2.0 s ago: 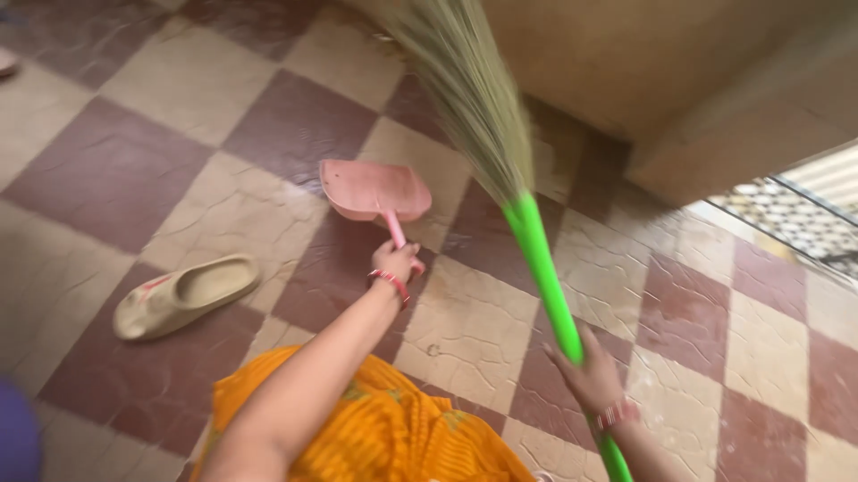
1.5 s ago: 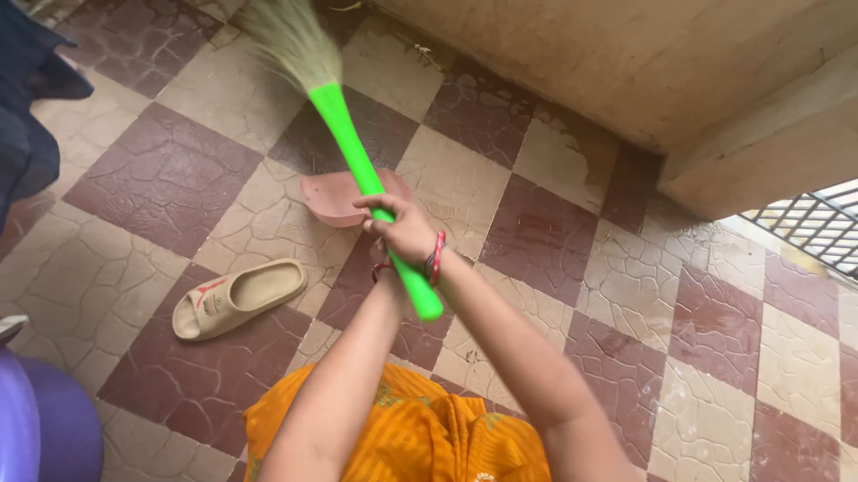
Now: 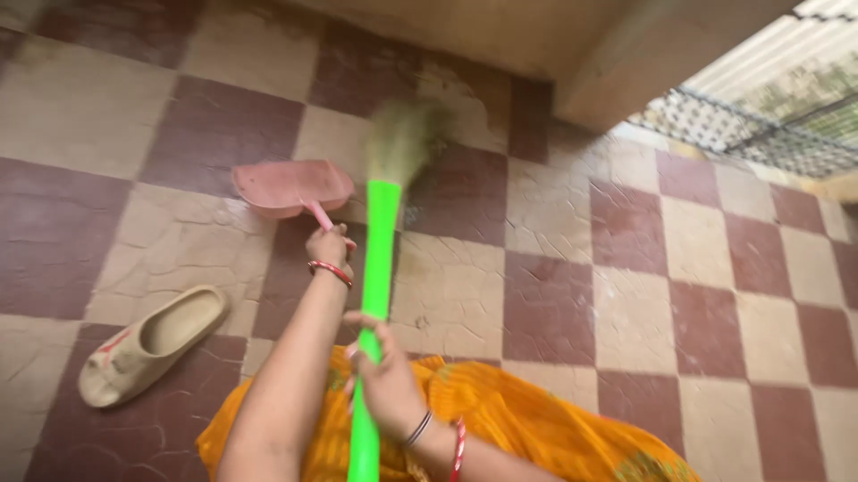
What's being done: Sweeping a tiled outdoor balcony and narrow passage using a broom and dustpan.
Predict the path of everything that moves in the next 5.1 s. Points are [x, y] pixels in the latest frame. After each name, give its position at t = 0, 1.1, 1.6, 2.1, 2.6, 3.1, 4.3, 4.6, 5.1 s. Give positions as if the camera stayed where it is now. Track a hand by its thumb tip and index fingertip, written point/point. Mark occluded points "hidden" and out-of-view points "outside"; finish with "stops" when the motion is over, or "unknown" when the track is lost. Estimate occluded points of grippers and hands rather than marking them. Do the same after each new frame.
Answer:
pink plastic dustpan: [295, 191] [409, 260] [599, 210] [648, 223] outside outside outside outside outside
grass broom with green handle: [382, 234] [565, 233] [760, 215] [781, 194] outside outside outside outside outside
left hand: [344, 229]/[343, 230] [415, 329]/[415, 331] [593, 318]/[591, 316] [692, 368]/[668, 364] outside outside outside outside outside
right hand: [360, 350]/[358, 315] [552, 343]/[544, 322] outside/[804, 476] [792, 316]/[767, 301] outside outside outside outside outside

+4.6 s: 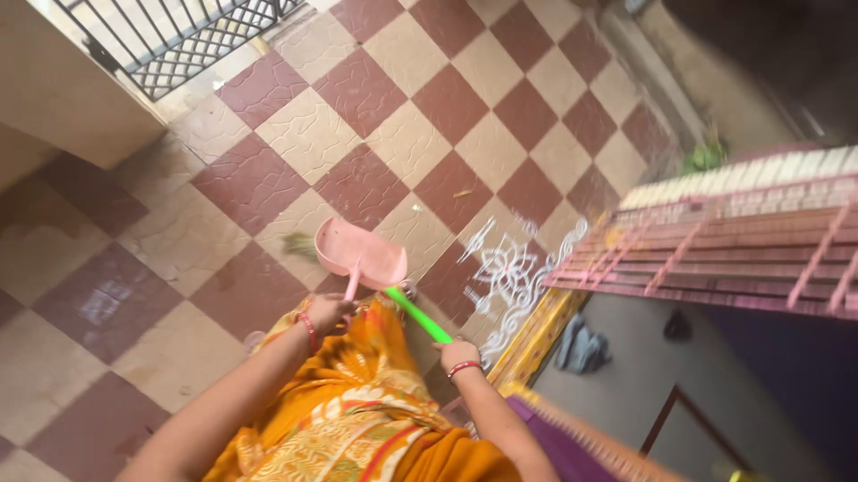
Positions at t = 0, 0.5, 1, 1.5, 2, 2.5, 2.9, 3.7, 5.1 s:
pink plastic dustpan: [361, 256] [451, 216] [513, 198] [552, 181] [591, 151] [620, 141] [620, 133] [648, 126] [670, 101]
grass broom with green handle: [393, 292] [498, 219] [540, 232] [536, 232] [587, 184] [608, 190] [576, 163] [623, 172] [673, 148]
left hand: [356, 299]/[358, 299] [445, 255]/[444, 257] [496, 233]/[493, 235] [531, 205]/[527, 208] [565, 166]/[564, 172] [596, 150]/[595, 156] [605, 147]/[602, 151] [636, 139]/[633, 143] [654, 103]/[649, 103]
right hand: [442, 343]/[440, 345] [520, 302]/[514, 302] [544, 283]/[544, 292] [551, 284]/[552, 292] [583, 246]/[579, 262] [601, 242]/[596, 252] [597, 229]/[592, 233] [640, 228]/[635, 231] [644, 163]/[636, 163]

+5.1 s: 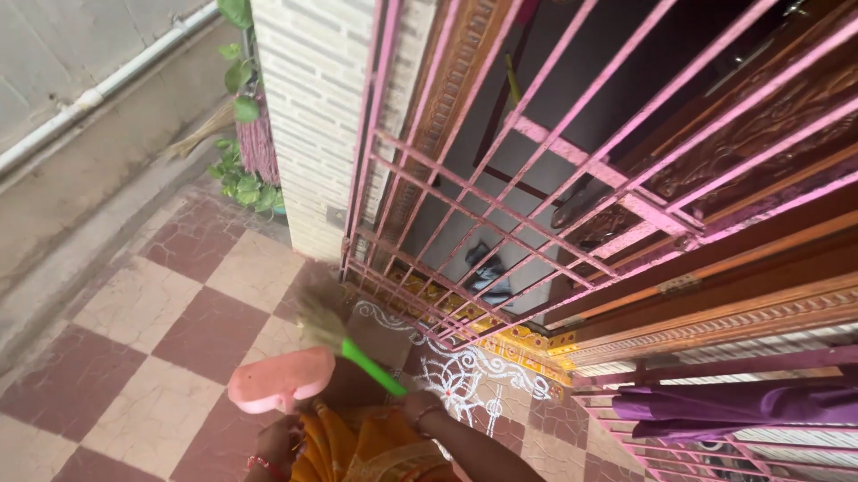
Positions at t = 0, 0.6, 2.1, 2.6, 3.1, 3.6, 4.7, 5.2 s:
pink plastic dustpan: [282, 382] [261, 404] [197, 417] [171, 373] [128, 279] [118, 245] [45, 147] [37, 149]
grass broom with green handle: [349, 349] [329, 342] [304, 307] [257, 287] [238, 270] [184, 192] [148, 124] [163, 122]
left hand: [297, 413]/[300, 420] [280, 444]/[282, 451] [222, 460]/[229, 456] [199, 408]/[205, 409] [163, 308]/[167, 309] [146, 273]/[149, 275] [26, 183]/[42, 188] [17, 184]/[32, 190]
right hand: [401, 406]/[394, 406] [376, 398]/[366, 392] [342, 377]/[345, 380] [311, 319]/[317, 323] [323, 240]/[324, 239] [259, 224]/[276, 232] [169, 168]/[179, 173] [183, 165]/[192, 167]

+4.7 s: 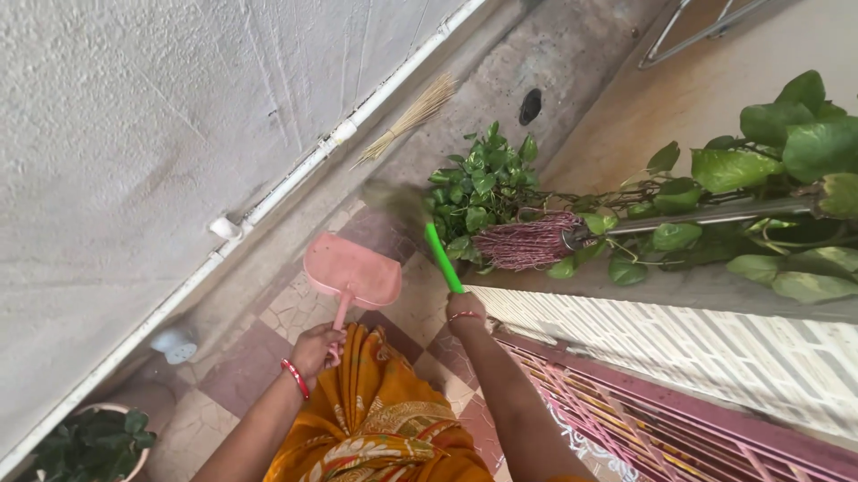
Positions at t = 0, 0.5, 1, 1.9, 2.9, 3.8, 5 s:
pink plastic dustpan: [351, 274] [339, 269] [363, 236] [446, 125] [526, 40] [571, 25] outside
grass broom with green handle: [430, 232] [431, 212] [409, 206] [490, 120] [571, 70] [593, 54] outside
small black shoe: [531, 106] [531, 106] [531, 106] [531, 106] [531, 106] [531, 106] [584, 29]
left hand: [343, 333]/[346, 328] [330, 327]/[334, 323] [355, 281]/[355, 285] [435, 162]/[435, 167] [507, 62]/[504, 64] [558, 40]/[555, 43] outside
right hand: [453, 307]/[456, 307] [449, 281]/[452, 278] [446, 232]/[438, 233] [524, 136]/[520, 128] [567, 124]/[563, 120] [592, 63]/[588, 68] [631, 1]/[630, 3]

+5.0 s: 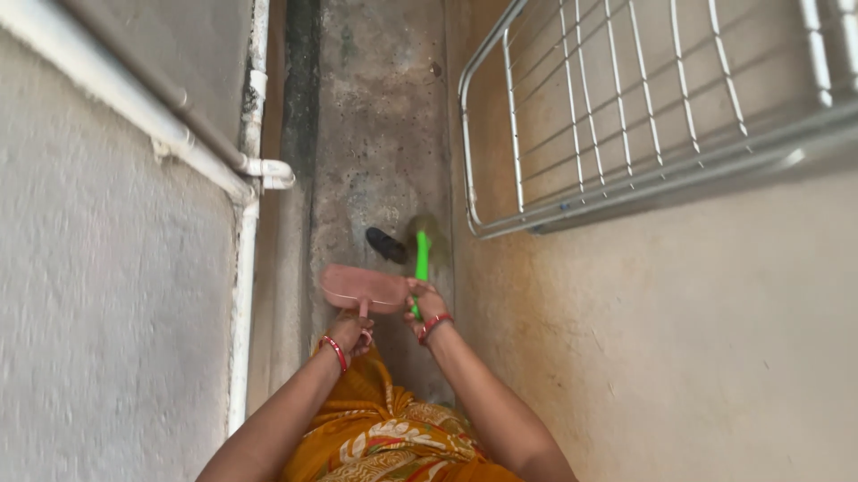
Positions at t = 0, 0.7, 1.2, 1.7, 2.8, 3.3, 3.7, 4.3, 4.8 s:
pink plastic dustpan: [365, 291] [339, 202] [341, 177] [339, 155] [346, 54] [359, 12] outside outside outside
grass broom with green handle: [422, 248] [382, 210] [372, 143] [395, 80] outside outside [418, 1] outside outside
small black shoe: [386, 245] [396, 229] [396, 229] [396, 229] hidden hidden hidden hidden hidden
left hand: [371, 321]/[370, 314] [343, 237]/[343, 243] [335, 218]/[336, 222] [337, 196]/[338, 199] [359, 89]/[360, 94] [367, 44]/[367, 50] outside outside outside
right hand: [412, 284]/[412, 281] [460, 277]/[457, 278] [441, 226]/[434, 223] [428, 159]/[427, 162] [431, 35]/[433, 44] [457, 22]/[456, 28] [470, 22]/[464, 26] [462, 45]/[464, 49] outside

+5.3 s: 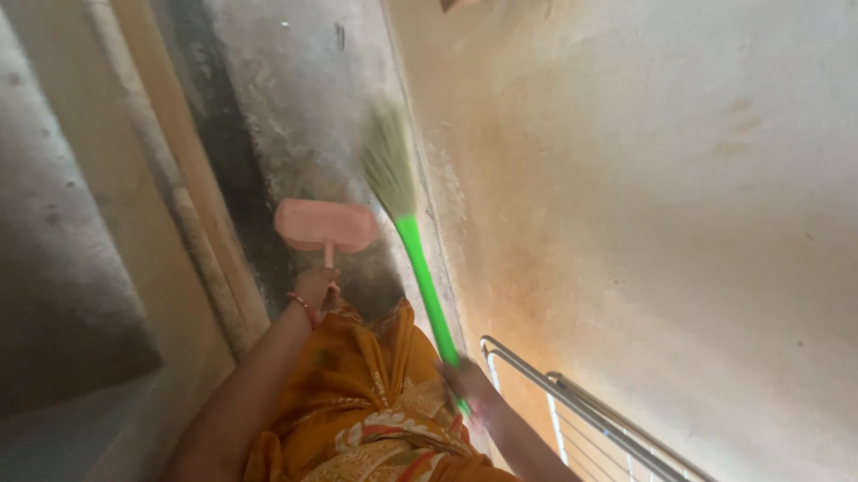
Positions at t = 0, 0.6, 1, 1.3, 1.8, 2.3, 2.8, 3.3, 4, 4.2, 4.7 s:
pink plastic dustpan: [326, 228] [331, 219] [327, 212] [345, 186] [288, 138] [282, 74] [273, 62] [265, 58] [233, 7] outside outside
grass broom with green handle: [408, 230] [399, 181] [418, 217] [427, 276] [377, 37] [336, 13] [366, 55] [330, 14] outside [305, 3] outside
left hand: [337, 269]/[336, 275] [336, 271]/[335, 276] [338, 258]/[338, 263] [349, 236]/[352, 240] [316, 192]/[319, 191] [312, 136]/[314, 136] [307, 121]/[312, 118] [307, 116]/[310, 114] [276, 71]/[280, 73] [260, 35]/[264, 41] outside
right hand: [436, 360]/[440, 374] [396, 270]/[404, 282] [434, 344]/[436, 353] [443, 286]/[440, 295] [404, 159]/[404, 166] [361, 77]/[365, 90] [368, 67]/[368, 72] [424, 139]/[429, 125] [389, 87]/[383, 90] [376, 52]/[363, 57] outside

